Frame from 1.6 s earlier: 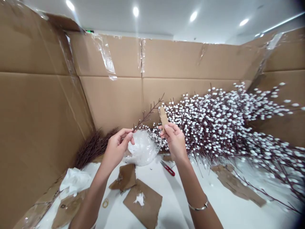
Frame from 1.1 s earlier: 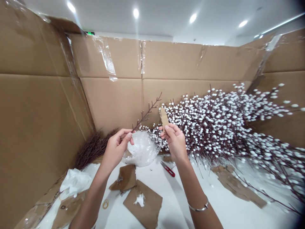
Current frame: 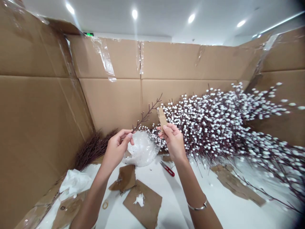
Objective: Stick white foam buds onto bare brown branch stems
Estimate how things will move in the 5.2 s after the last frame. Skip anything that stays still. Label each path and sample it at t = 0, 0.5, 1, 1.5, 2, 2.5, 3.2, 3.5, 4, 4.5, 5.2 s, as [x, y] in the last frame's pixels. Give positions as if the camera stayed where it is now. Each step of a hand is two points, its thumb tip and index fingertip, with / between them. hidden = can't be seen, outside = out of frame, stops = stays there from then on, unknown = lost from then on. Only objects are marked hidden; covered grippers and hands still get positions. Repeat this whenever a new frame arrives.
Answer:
bare brown branch stem: [145, 117] [146, 117] [147, 116] [148, 117] [149, 117] [149, 117] [149, 116] [145, 115] [142, 115] [130, 113] [130, 115]
narrow cardboard glue strip: [163, 119] [163, 120] [162, 119] [165, 118] [164, 119] [164, 119] [162, 120] [162, 119] [165, 118] [145, 169] [145, 189]
left hand: [133, 133]/[135, 133] [133, 135]/[135, 134] [134, 134]/[134, 133] [134, 135]/[135, 134] [135, 135]/[136, 135] [135, 136]/[135, 135] [136, 135]/[136, 134] [134, 134]/[134, 133] [130, 132]/[132, 132] [121, 131]/[124, 128] [121, 131]/[124, 130]
right hand: [164, 126]/[164, 127] [164, 126]/[165, 127] [164, 126]/[164, 128] [166, 125]/[166, 126] [165, 125]/[165, 127] [164, 126]/[165, 127] [162, 126]/[163, 128] [162, 126]/[162, 128] [166, 125]/[165, 127] [152, 166]/[150, 169] [151, 186]/[149, 189]

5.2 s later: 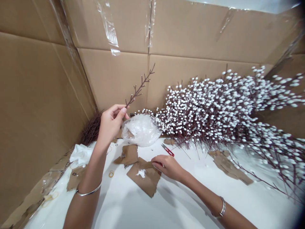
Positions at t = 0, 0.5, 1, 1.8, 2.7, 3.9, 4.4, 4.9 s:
bare brown branch stem: [137, 93] [137, 92] [136, 92] [128, 91] [145, 97] [146, 96] stops
narrow cardboard glue strip: [147, 165] [146, 165] [145, 165] [162, 100] [166, 98] [165, 99] [166, 99] [172, 97]
left hand: [128, 109]/[130, 109] [128, 109]/[130, 108] [127, 109]/[129, 108] [119, 106]/[122, 107] [131, 112]/[131, 112] stops
right hand: [153, 163]/[151, 165] [152, 163]/[150, 165] [151, 165]/[149, 166] [165, 108]/[165, 110] [168, 106]/[167, 106] [168, 106]/[167, 106] [168, 106]/[167, 106] [173, 105]/[172, 106]

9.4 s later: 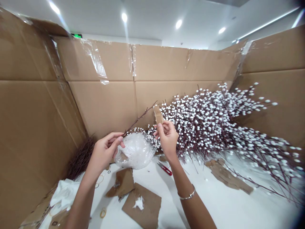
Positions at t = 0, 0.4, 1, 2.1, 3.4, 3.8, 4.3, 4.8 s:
bare brown branch stem: [138, 119] [138, 119] [138, 119] [132, 115] [130, 118] [132, 118] [141, 118] [141, 111]
narrow cardboard glue strip: [159, 116] [158, 116] [158, 117] [157, 116] [146, 194] [149, 194] stops
left hand: [123, 137]/[124, 136] [123, 137]/[124, 136] [122, 137]/[123, 136] [118, 135]/[120, 134] [117, 137]/[120, 135] [123, 135]/[125, 135] [136, 138]/[137, 145] [130, 148]/[131, 148]
right hand: [160, 125]/[160, 124] [160, 125]/[159, 124] [159, 125]/[159, 124] [159, 126]/[159, 124] [154, 188]/[153, 194] [145, 157]/[146, 161] [136, 132]/[130, 135] [144, 131]/[145, 132]

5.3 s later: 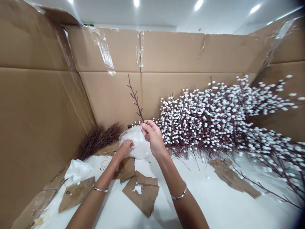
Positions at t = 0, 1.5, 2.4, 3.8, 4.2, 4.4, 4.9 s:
bare brown branch stem: [138, 106] [125, 112] [128, 110] [133, 107] [130, 107] [138, 107] [136, 106]
white foam bud: hidden [126, 124] [128, 125] [136, 129] [134, 128] stops
left hand: [133, 148]/[134, 147] [125, 123]/[124, 123] [127, 124]/[127, 126] [136, 130]/[135, 129] [133, 129]/[134, 127] [133, 129]/[132, 124] [133, 128]/[132, 124]
right hand: [142, 124]/[144, 125] [133, 128]/[135, 132] [142, 128]/[137, 136] [140, 125]/[137, 132] [138, 125]/[137, 133] [138, 125]/[139, 131] [140, 122]/[140, 129]

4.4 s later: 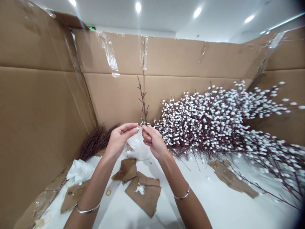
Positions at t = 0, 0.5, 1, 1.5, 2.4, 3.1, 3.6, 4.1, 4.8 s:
bare brown branch stem: [144, 108] [142, 108] [138, 111] [136, 111] stops

